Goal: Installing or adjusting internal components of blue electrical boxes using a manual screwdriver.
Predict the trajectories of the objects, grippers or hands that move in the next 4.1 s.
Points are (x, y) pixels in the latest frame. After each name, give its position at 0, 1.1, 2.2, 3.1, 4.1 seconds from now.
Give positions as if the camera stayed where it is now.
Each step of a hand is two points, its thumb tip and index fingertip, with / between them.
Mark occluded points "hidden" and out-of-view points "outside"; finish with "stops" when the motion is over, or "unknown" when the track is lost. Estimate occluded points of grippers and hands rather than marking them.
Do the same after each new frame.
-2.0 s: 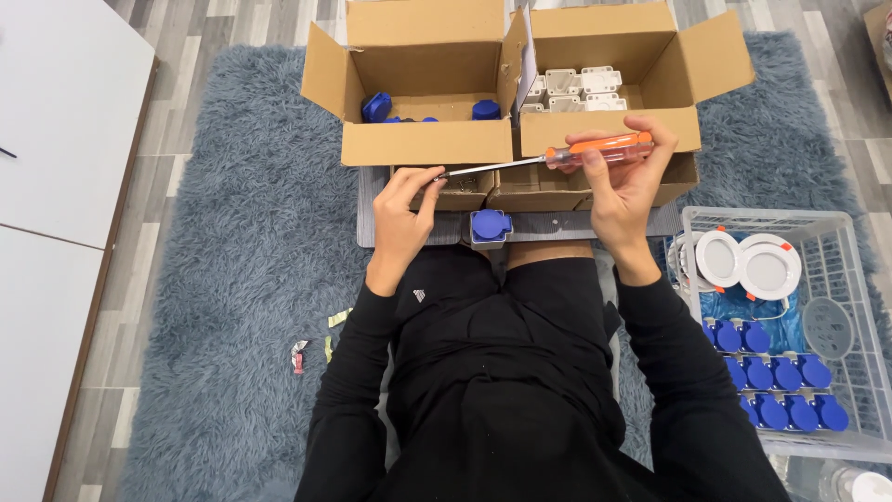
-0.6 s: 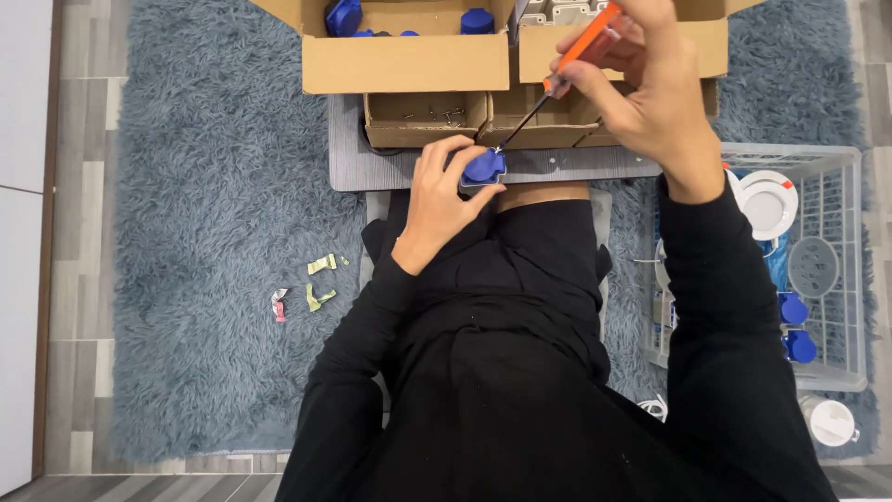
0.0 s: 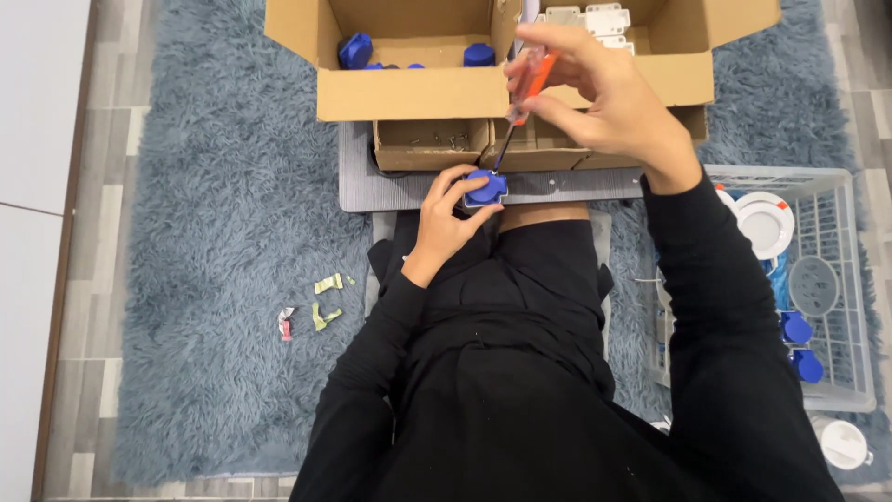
orange-handled screwdriver: (524, 98) (517, 95) (515, 111) stops
right hand: (528, 113)/(520, 34) (481, 100)/(494, 46) (539, 117)/(483, 50) (535, 123)/(485, 61) (514, 116)/(539, 83)

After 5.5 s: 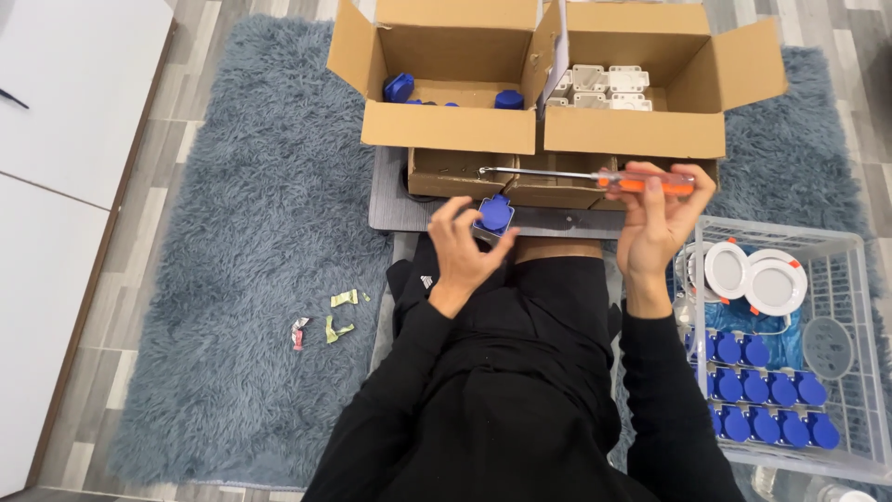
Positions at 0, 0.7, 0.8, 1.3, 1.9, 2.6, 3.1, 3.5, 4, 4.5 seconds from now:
orange-handled screwdriver: (613, 180) (610, 216) (609, 218) (612, 223) (627, 181) (563, 145) (557, 142) (545, 151) (545, 143) (543, 153)
small metal screw: (482, 170) (482, 212) (483, 215) (490, 234) (527, 261) (513, 204) (515, 209) hidden hidden hidden
left hand: (516, 228)/(480, 218) (483, 218)/(485, 202) (482, 219)/(486, 208) (485, 238)/(489, 231) (524, 274)/(527, 234) (512, 241)/(497, 206) stops
right hand: (661, 179)/(686, 168) (656, 217)/(677, 203) (654, 219)/(676, 204) (647, 220)/(677, 198) (642, 165)/(687, 110) (569, 142)/(587, 88) (536, 142)/(555, 90) (560, 158)/(530, 100) (504, 149)/(531, 95) (543, 168)/(524, 93)

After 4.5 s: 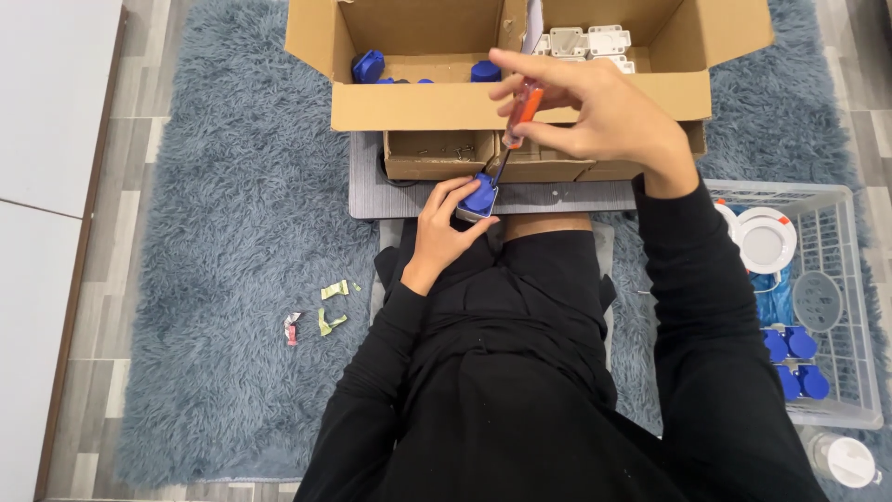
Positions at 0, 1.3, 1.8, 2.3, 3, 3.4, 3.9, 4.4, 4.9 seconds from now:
orange-handled screwdriver: (520, 123) (512, 115) (517, 124) (512, 115) (513, 119) (514, 129) (517, 133) (507, 125) (503, 136)
right hand: (521, 139)/(494, 58) (473, 114)/(498, 66) (530, 137)/(491, 64) (479, 107)/(496, 63) (488, 120)/(490, 71) (526, 142)/(483, 86) (499, 148)/(515, 93) (504, 127)/(527, 98) (494, 139)/(511, 116)

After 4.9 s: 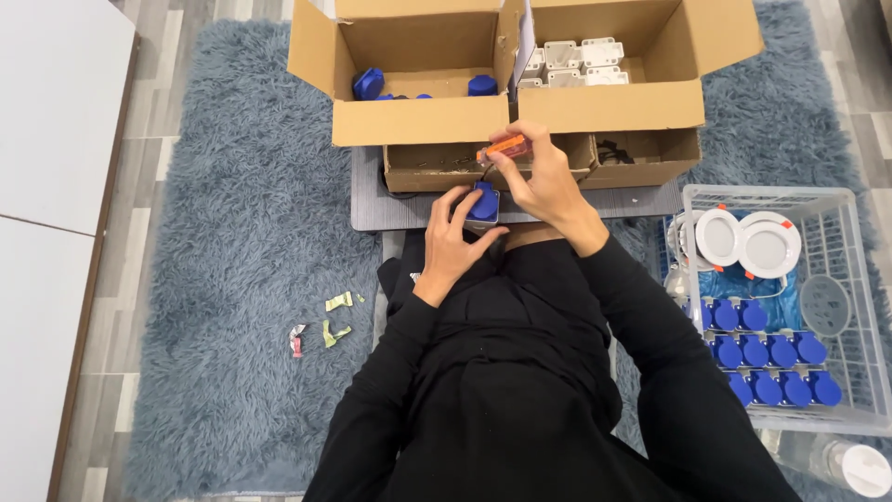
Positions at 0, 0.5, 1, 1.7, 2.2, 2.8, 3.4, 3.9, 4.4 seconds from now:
orange-handled screwdriver: (502, 149) (528, 150) (563, 152) (594, 181) (552, 198) (432, 196) (463, 175) (481, 170) (481, 169)
small metal screw: hidden hidden (446, 160) (450, 188) (457, 206) (466, 231) hidden hidden hidden
left hand: (506, 226)/(480, 190) (469, 188)/(446, 156) (446, 164)/(446, 155) (452, 193)/(444, 189) (490, 231)/(482, 194) (452, 204)/(416, 159) (480, 187)/(458, 145) (481, 163)/(497, 135) (487, 171)/(499, 139)
right hand: (493, 152)/(509, 130) (529, 152)/(551, 125) (588, 147)/(615, 128) (626, 179)/(662, 157) (555, 199)/(589, 147) (496, 219)/(509, 184) (477, 235)/(494, 199) (475, 230)/(493, 197) (476, 228)/(494, 196)

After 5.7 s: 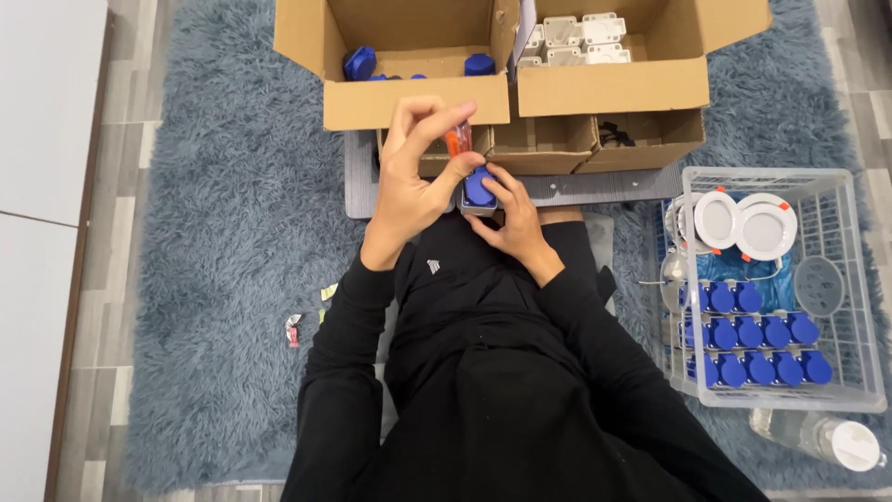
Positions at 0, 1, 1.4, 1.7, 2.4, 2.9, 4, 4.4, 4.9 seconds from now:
orange-handled screwdriver: (459, 144) (464, 148) (471, 151) (431, 133) (408, 117) (411, 116) (376, 119) (341, 115) (338, 124)
left hand: (479, 151)/(470, 101) (468, 157)/(475, 106) (490, 167)/(481, 102) (453, 147)/(415, 90) (428, 119)/(388, 77) (432, 121)/(394, 76) (397, 120)/(328, 80) (369, 115)/(274, 82) (361, 119)/(263, 90)
right hand: (465, 212)/(483, 176) (465, 211)/(482, 178) (465, 212)/(481, 178) (468, 213)/(484, 177) (463, 210)/(479, 176) (463, 211)/(479, 176) (465, 214)/(479, 180) (469, 180)/(479, 151) (440, 145)/(434, 134)

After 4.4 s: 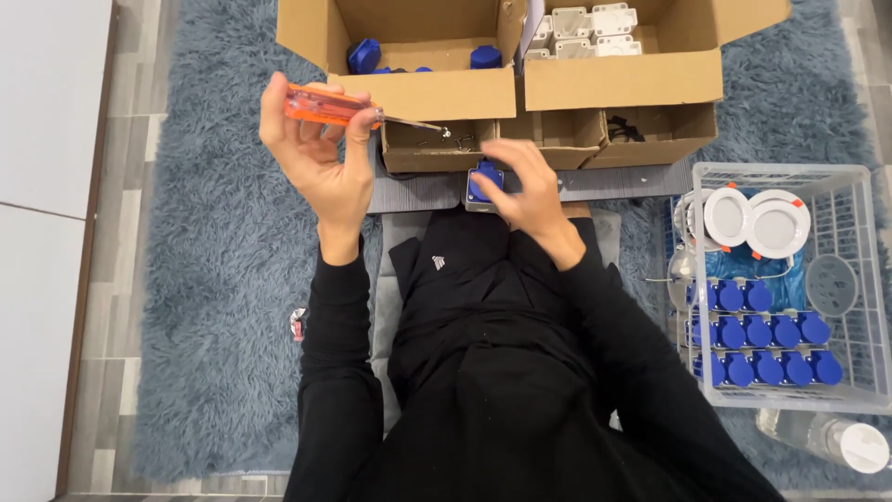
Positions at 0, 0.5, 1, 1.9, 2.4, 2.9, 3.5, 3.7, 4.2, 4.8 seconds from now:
orange-handled screwdriver: (348, 113) (346, 122) (329, 128) (338, 153) (352, 153) (350, 163) (368, 165) (377, 167) (397, 138) (425, 141)
small metal screw: (446, 132) (444, 138) (458, 135) (479, 162) (479, 172) (464, 195) (465, 207) (467, 209) (466, 183) (470, 190)
left hand: (376, 113)/(282, 80) (369, 117)/(271, 88) (352, 120)/(247, 96) (348, 148)/(237, 129) (364, 146)/(258, 121) (371, 157)/(269, 118) (392, 165)/(301, 117) (401, 168)/(309, 117) (424, 146)/(358, 95) (452, 147)/(399, 94)
right hand: (476, 178)/(487, 149) (447, 142)/(441, 132) (458, 139)/(453, 131) (491, 165)/(479, 152) (485, 177)/(482, 163) (486, 214)/(471, 190) (484, 210)/(474, 180) (472, 216)/(480, 177) (473, 207)/(492, 169) (471, 207)/(487, 172)

